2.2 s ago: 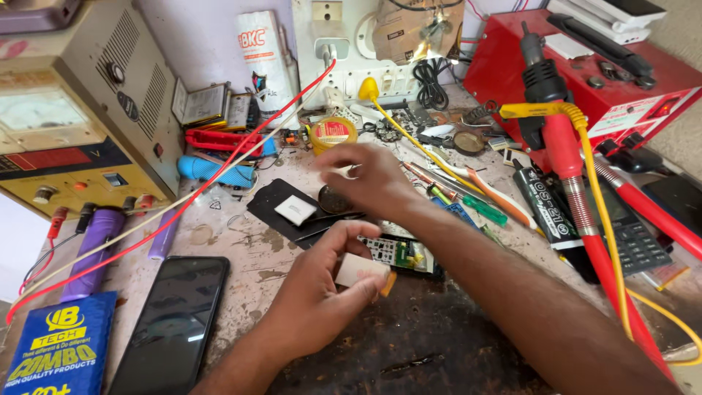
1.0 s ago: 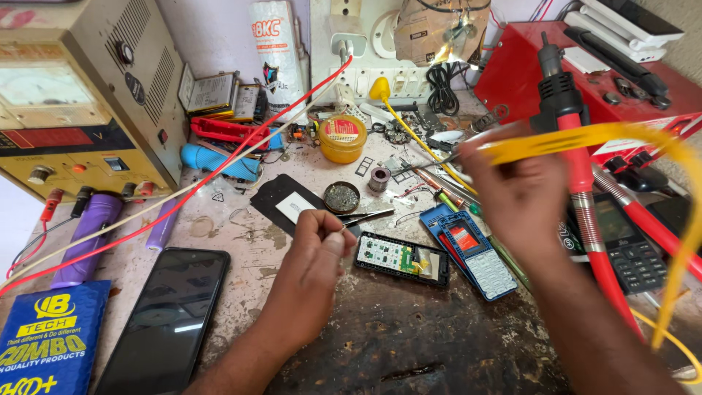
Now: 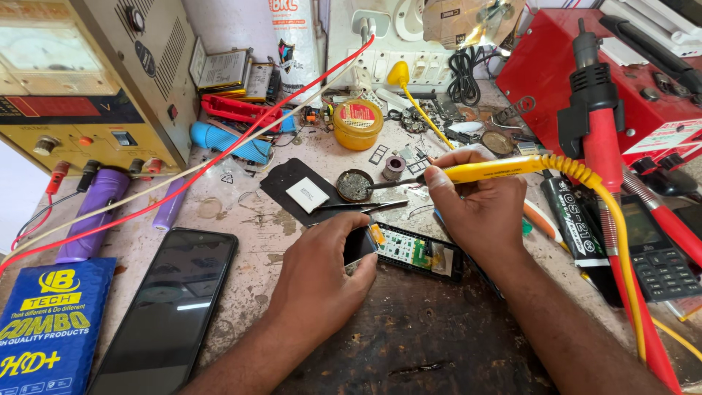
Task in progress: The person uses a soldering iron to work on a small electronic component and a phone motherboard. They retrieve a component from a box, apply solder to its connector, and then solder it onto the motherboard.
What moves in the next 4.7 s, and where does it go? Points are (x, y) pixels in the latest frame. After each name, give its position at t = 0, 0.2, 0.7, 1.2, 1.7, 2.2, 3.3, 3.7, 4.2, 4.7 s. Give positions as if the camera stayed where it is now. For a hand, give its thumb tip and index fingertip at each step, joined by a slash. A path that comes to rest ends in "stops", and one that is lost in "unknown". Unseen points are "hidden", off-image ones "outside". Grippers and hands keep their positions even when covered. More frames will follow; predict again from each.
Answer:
small LCD screen with orange flex connector: (360, 245) (361, 245) (359, 243) (360, 246) (376, 254) stops
yellow soldering iron: (472, 172) (472, 172) (474, 172) (514, 179) (567, 247) (558, 247) (555, 245) (557, 247) stops
left hand: (372, 258)/(363, 220) (374, 260)/(364, 220) (372, 258)/(366, 218) (371, 259)/(366, 222) (378, 276)/(383, 232) stops
right hand: (431, 172)/(436, 169) (432, 171)/(437, 168) (433, 172)/(437, 168) (473, 173)/(474, 172) (540, 236)/(543, 229) (528, 237)/(529, 231) (525, 236)/(525, 230) (527, 235)/(527, 231) (529, 238)/(530, 234) (532, 234)/(532, 232)

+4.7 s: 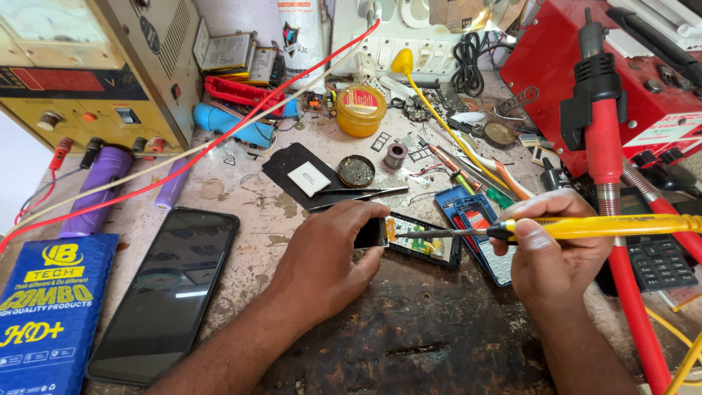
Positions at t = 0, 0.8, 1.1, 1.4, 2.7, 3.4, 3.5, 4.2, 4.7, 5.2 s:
small LCD screen with orange flex connector: (371, 233) (341, 209) (343, 214) (337, 212) (337, 217) (339, 214) (340, 214) (339, 210) (334, 207) (334, 207)
yellow soldering iron: (555, 228) (475, 161) (472, 164) (507, 163) (522, 201) (537, 186) (503, 174) (467, 171) (543, 203) (537, 205)
left hand: (378, 253)/(382, 212) (358, 209)/(356, 203) (361, 211)/(360, 208) (355, 203)/(358, 206) (359, 213)/(360, 213) (359, 213)/(360, 211) (359, 216)/(360, 209) (360, 213)/(362, 204) (356, 208)/(356, 196) (359, 210)/(358, 199)
right hand: (530, 217)/(530, 215) (432, 157)/(439, 152) (432, 163)/(439, 159) (469, 159)/(474, 154) (486, 199)/(493, 186) (492, 177)/(502, 172) (467, 169)/(476, 164) (430, 169)/(439, 165) (514, 194)/(520, 189) (503, 197)/(510, 193)

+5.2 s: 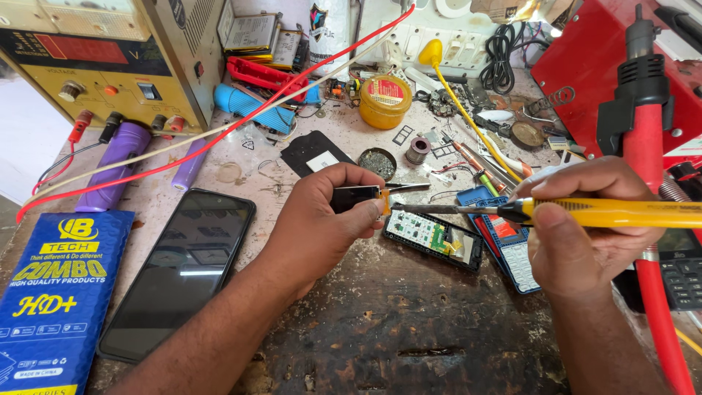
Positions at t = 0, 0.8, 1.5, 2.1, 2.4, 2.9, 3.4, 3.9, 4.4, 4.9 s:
small LCD screen with orange flex connector: (356, 199) (357, 201) (358, 202) (357, 202) (369, 229) (363, 231) (358, 241) stops
yellow soldering iron: (585, 213) (578, 216) (579, 218) (590, 206) (495, 170) (552, 172) (517, 226) (510, 223) stops
left hand: (383, 203)/(383, 191) (382, 209)/(384, 196) (382, 210)/(384, 199) (379, 211)/(380, 199) (383, 241)/(381, 231) (376, 243)/(372, 226) (363, 270)/(369, 228) stops
right hand: (546, 202)/(553, 197) (538, 207)/(546, 201) (540, 207)/(545, 200) (549, 189)/(560, 184) (457, 166)/(464, 157) (506, 161)/(510, 165) (485, 222)/(491, 218) (473, 223)/(478, 220) stops

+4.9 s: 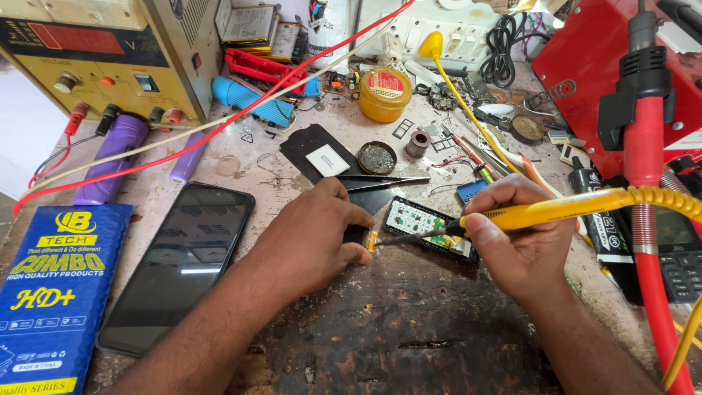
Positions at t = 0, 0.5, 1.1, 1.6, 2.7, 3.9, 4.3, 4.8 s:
small LCD screen with orange flex connector: (358, 236) (357, 234) (356, 232) (362, 199) (360, 202) (342, 177) (343, 177) (342, 182)
yellow soldering iron: (510, 217) (509, 216) (530, 207) (619, 205) (612, 210) (508, 177) (589, 209) (553, 224)
left hand: (366, 264)/(371, 220) (365, 263)/(370, 219) (365, 258)/(366, 221) (383, 199)/(387, 186) (379, 193)/(383, 189) (366, 175)/(368, 166) (365, 176)/(366, 165) (367, 183)/(368, 171)
right hand: (476, 216)/(481, 212) (477, 216)/(480, 212) (495, 206)/(497, 203) (597, 189)/(588, 189) (579, 188)/(583, 193) (465, 176)/(470, 159) (545, 192)/(559, 182) (514, 210)/(531, 204)

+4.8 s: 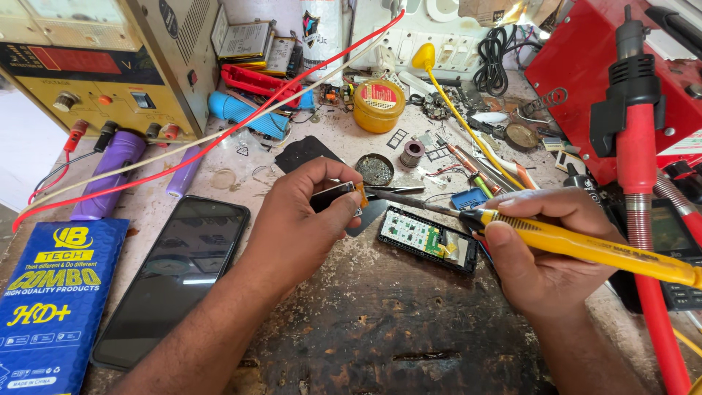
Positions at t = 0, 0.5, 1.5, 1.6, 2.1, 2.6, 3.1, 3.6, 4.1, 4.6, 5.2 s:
small LCD screen with orange flex connector: (335, 197) (336, 200) (339, 201) (339, 201) (339, 202) (340, 201) (340, 201) (341, 202) (373, 251) (369, 255) (362, 259)
yellow soldering iron: (537, 235) (536, 234) (540, 236) (539, 236) (542, 238) (543, 237) (545, 238) (546, 239) (623, 195) (589, 247) (555, 222)
left hand: (358, 197)/(359, 186) (359, 200)/(361, 188) (362, 203)/(364, 193) (363, 203)/(365, 193) (363, 203)/(366, 193) (362, 204)/(366, 194) (363, 204)/(367, 194) (363, 205)/(368, 195) (383, 259)/(385, 234) (377, 267)/(374, 246) (364, 285)/(365, 243)
right hand: (499, 222)/(516, 215) (497, 223)/(513, 215) (500, 222)/(518, 215) (500, 221)/(517, 215) (502, 223)/(519, 218) (506, 222)/(519, 221) (507, 224)/(522, 218) (507, 224)/(521, 220) (592, 199)/(600, 184) (562, 240)/(554, 239) (526, 221)/(522, 217)

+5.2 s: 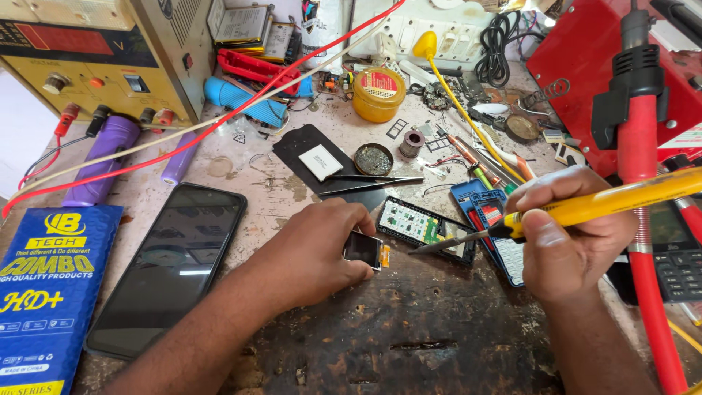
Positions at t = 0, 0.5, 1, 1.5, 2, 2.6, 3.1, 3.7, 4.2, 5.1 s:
yellow soldering iron: (565, 213) (530, 222) (519, 224) (521, 222) (520, 222) (522, 222) (520, 220) (519, 216) stops
right hand: (535, 212)/(530, 208) (500, 223)/(500, 215) (487, 225)/(490, 216) (486, 223)/(490, 217) (487, 224)/(489, 217) (487, 224)/(489, 215) (487, 223)/(490, 213) (486, 221)/(488, 217) (481, 222)/(482, 219) (477, 221)/(479, 218)

